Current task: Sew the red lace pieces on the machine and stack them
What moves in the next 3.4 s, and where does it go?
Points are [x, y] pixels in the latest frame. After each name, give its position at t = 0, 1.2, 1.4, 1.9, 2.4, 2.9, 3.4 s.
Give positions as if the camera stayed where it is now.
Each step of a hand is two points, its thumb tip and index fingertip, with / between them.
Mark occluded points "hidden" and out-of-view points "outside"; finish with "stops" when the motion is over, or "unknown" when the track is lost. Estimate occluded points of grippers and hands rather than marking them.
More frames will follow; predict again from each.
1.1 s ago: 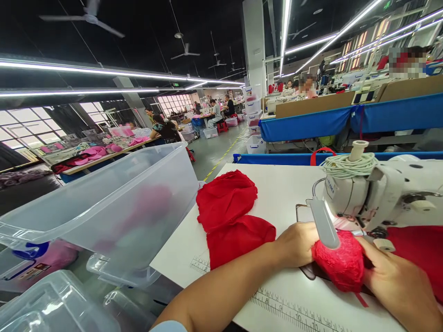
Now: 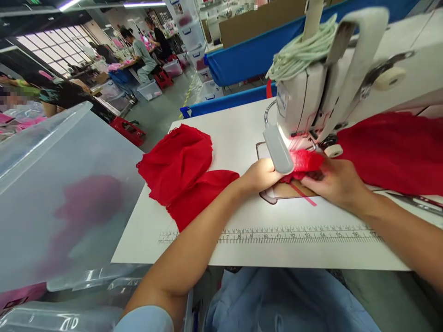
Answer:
red lace piece: [302, 164] [294, 162] [293, 164] [297, 161] [296, 168] [295, 172] [299, 170]
left hand: [289, 170]/[284, 176] [291, 167]/[281, 170] [293, 166]/[281, 170] [297, 163]/[293, 162] [295, 168]/[293, 167] [286, 172]/[281, 174] [287, 168]/[291, 168]
right hand: [302, 173]/[306, 175] [293, 182]/[296, 178] [289, 182]/[289, 178] [339, 143]/[339, 152] [300, 177]/[306, 167] [294, 185]/[292, 165] [296, 175]/[294, 176]

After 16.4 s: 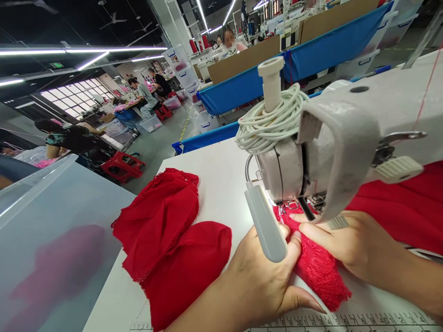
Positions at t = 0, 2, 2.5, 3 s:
red lace piece: [315, 260] [315, 255] [317, 255] [312, 250]
left hand: [340, 330]/[301, 233] [343, 326]/[299, 229] [343, 326]/[297, 229] [339, 317]/[297, 224]

